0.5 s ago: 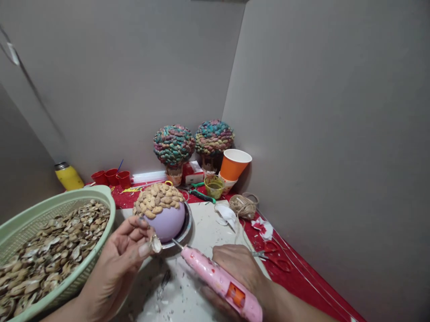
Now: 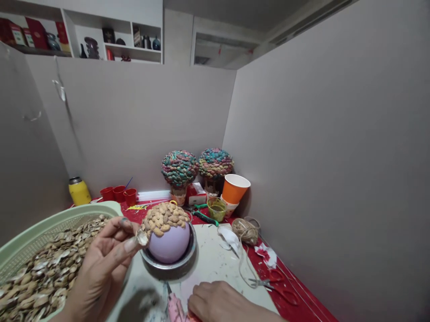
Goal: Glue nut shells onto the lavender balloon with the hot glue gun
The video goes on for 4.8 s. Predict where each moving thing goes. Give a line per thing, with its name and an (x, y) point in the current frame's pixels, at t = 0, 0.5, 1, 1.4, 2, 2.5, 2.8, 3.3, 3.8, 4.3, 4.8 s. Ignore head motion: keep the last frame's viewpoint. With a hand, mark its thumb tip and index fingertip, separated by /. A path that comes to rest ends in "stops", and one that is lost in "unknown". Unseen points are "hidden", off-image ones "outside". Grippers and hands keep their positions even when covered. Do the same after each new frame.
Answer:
nut shell: (142, 238) (143, 236) (148, 236) (152, 234) (161, 227) (162, 228) stops
left hand: (135, 237)/(127, 225) (137, 234)/(130, 225) (144, 236)/(135, 228) (155, 242)/(147, 234) (164, 233)/(164, 233) (161, 234)/(163, 232) (155, 240)/(158, 233) (155, 238)/(156, 230) (156, 240)/(156, 231) (159, 240)/(160, 231) (158, 238)/(160, 230)
right hand: outside/(200, 318) (182, 241)/(179, 206) (171, 225)/(169, 201) (176, 220)/(172, 202) (176, 222)/(172, 204) stops

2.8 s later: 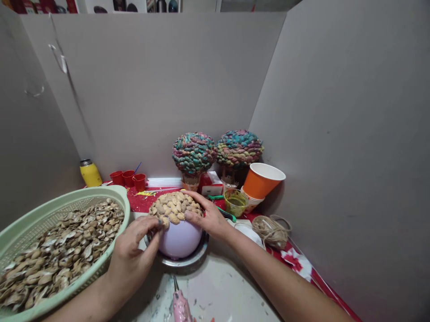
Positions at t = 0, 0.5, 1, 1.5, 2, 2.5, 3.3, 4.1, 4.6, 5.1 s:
left hand: (158, 233)/(162, 226) (158, 230)/(159, 222) (160, 232)/(159, 223) (162, 233)/(164, 224) (162, 230)/(164, 223) (162, 231)/(167, 224) (163, 212)/(164, 198) (165, 214)/(165, 200) stops
right hand: (184, 216)/(181, 194) (184, 216)/(181, 194) (184, 216)/(181, 194) (184, 216)/(181, 193) (184, 216)/(182, 194) (184, 217)/(181, 193) (185, 223)/(181, 210) (177, 233)/(170, 236) (180, 230)/(174, 231) (181, 233)/(179, 232)

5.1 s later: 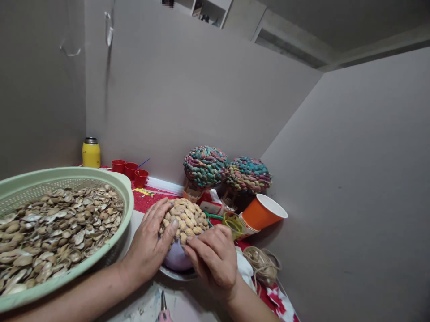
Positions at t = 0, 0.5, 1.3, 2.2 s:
left hand: (173, 222)/(172, 205) (172, 221)/(172, 205) (171, 226)/(170, 205) (178, 233)/(172, 204)
right hand: (189, 245)/(188, 243) (187, 251)/(185, 253) (192, 245)/(190, 248) (198, 245)/(191, 246)

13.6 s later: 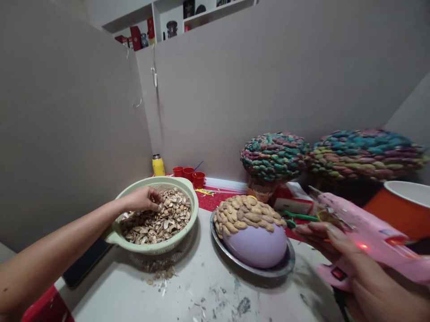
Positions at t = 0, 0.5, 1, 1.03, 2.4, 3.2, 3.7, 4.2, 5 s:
pink hot glue gun: hidden hidden (361, 253) (361, 253) (330, 277) (306, 271) (307, 271) (311, 279) (299, 260)
nut shell: hidden (158, 197) (161, 201) (163, 201) (274, 274) (262, 268) (267, 274) (266, 273) (264, 270)
left hand: (164, 209)/(162, 206) (161, 200)/(158, 200) (168, 203)/(164, 207) (170, 202)/(166, 207) (273, 275)/(268, 276) (268, 279)/(254, 265) (271, 287)/(260, 270) (276, 289)/(258, 268) (252, 275)/(266, 272)

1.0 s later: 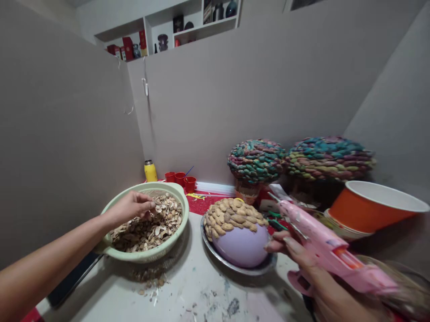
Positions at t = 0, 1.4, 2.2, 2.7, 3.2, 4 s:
pink hot glue gun: (326, 246) (299, 269) (281, 266) (281, 265) (285, 272) (275, 256)
nut shell: (154, 207) (255, 270) (245, 266) (248, 271) (248, 271) (246, 268)
left hand: (160, 207)/(157, 212) (253, 272)/(249, 273) (250, 276)/(238, 264) (252, 284)/(243, 268) (256, 284)/(242, 266) (237, 274)/(248, 270)
right hand: (280, 265)/(270, 243) (270, 271)/(260, 269) (254, 275)/(249, 274) (260, 281)/(255, 289) (259, 284)/(257, 290) (252, 265)/(250, 275)

